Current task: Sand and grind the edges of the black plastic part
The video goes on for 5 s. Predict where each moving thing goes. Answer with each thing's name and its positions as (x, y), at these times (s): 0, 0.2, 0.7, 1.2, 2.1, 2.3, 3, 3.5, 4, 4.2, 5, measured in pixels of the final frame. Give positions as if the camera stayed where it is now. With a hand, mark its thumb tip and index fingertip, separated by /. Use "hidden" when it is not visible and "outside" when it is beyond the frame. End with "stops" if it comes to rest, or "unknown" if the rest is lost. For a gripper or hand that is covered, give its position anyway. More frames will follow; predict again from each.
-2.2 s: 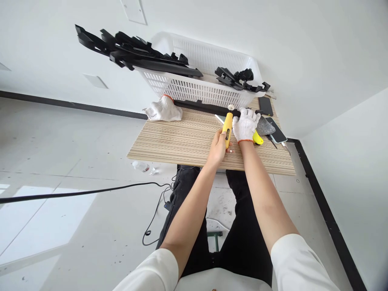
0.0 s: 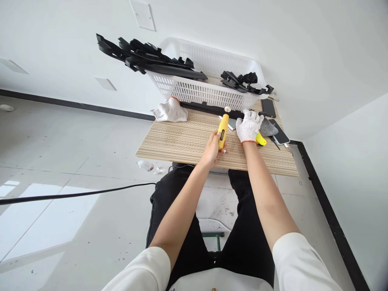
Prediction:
yellow rotary grinder: (223, 130) (222, 130) (219, 129) (212, 128) (197, 124) (195, 123) (196, 122) (198, 121) (206, 123) (214, 124) (231, 127)
left hand: (219, 132)/(223, 132) (218, 132)/(222, 132) (215, 132)/(219, 131) (208, 129)/(211, 130) (194, 125)/(198, 128) (192, 124)/(195, 128) (193, 125)/(196, 126) (196, 125)/(199, 125) (204, 126)/(207, 125) (211, 128)/(214, 127) (230, 132)/(231, 130)

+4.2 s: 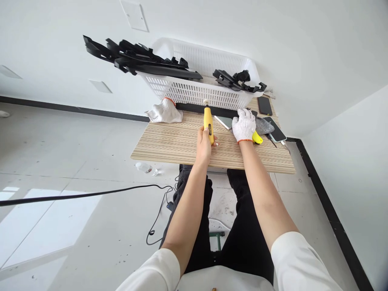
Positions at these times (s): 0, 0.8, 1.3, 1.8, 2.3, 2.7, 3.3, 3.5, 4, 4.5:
yellow rotary grinder: (209, 124) (227, 126) (224, 128) (221, 129) (207, 128) (194, 127) (189, 127) (191, 127) (198, 126) (205, 127)
left hand: (206, 128)/(209, 126) (225, 131)/(227, 129) (224, 132)/(225, 130) (220, 133)/(222, 132) (207, 131)/(209, 131) (192, 130)/(194, 130) (187, 129)/(189, 131) (190, 129)/(191, 131) (198, 129)/(199, 130) (205, 128)/(206, 130)

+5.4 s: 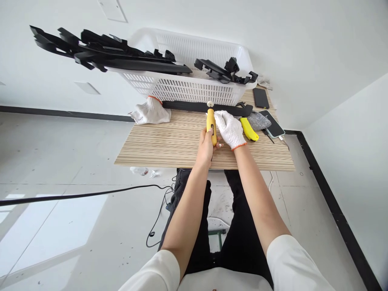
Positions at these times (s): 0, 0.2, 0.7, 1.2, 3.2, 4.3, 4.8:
yellow rotary grinder: (211, 125) (213, 125) (222, 127) (230, 129) (189, 119) (189, 119) (195, 119)
left hand: (210, 128)/(213, 128) (214, 128)/(216, 128) (224, 130)/(226, 130) (231, 135)/(235, 132) (199, 141)/(195, 134) (199, 142)/(196, 135) (200, 143)/(200, 137)
right hand: (216, 114)/(214, 116) (215, 117)/(215, 117) (223, 118)/(222, 109) (233, 116)/(232, 114) (181, 128)/(184, 119) (185, 126)/(186, 122) (188, 124)/(191, 124)

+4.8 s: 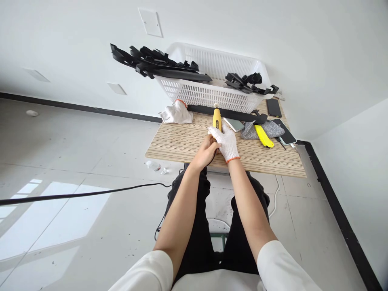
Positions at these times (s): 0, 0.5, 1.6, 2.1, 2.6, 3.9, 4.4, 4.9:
yellow rotary grinder: (217, 122) (221, 123) (241, 121) (243, 123) (245, 120) (253, 126) (231, 122) (204, 124)
left hand: (221, 144)/(221, 138) (222, 143)/(222, 136) (227, 144)/(231, 141) (227, 146)/(231, 144) (226, 146)/(231, 145) (229, 147)/(233, 145) (216, 134)/(216, 139) (207, 129)/(209, 132)
right hand: (211, 126)/(212, 126) (214, 126)/(217, 129) (233, 122)/(234, 124) (237, 121)/(238, 123) (236, 122)/(239, 122) (243, 124)/(252, 124) (223, 127)/(227, 123) (202, 138)/(208, 129)

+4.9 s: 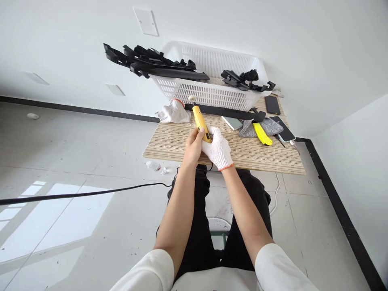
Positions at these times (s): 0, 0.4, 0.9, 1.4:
yellow rotary grinder: (201, 123) (194, 121) (188, 118) (173, 126)
left hand: (204, 128)/(206, 131) (199, 126)/(201, 129) (198, 128)/(196, 126) (180, 135)/(172, 124)
right hand: (199, 137)/(205, 128) (199, 138)/(199, 131) (198, 138)/(199, 130) (252, 118)/(251, 113)

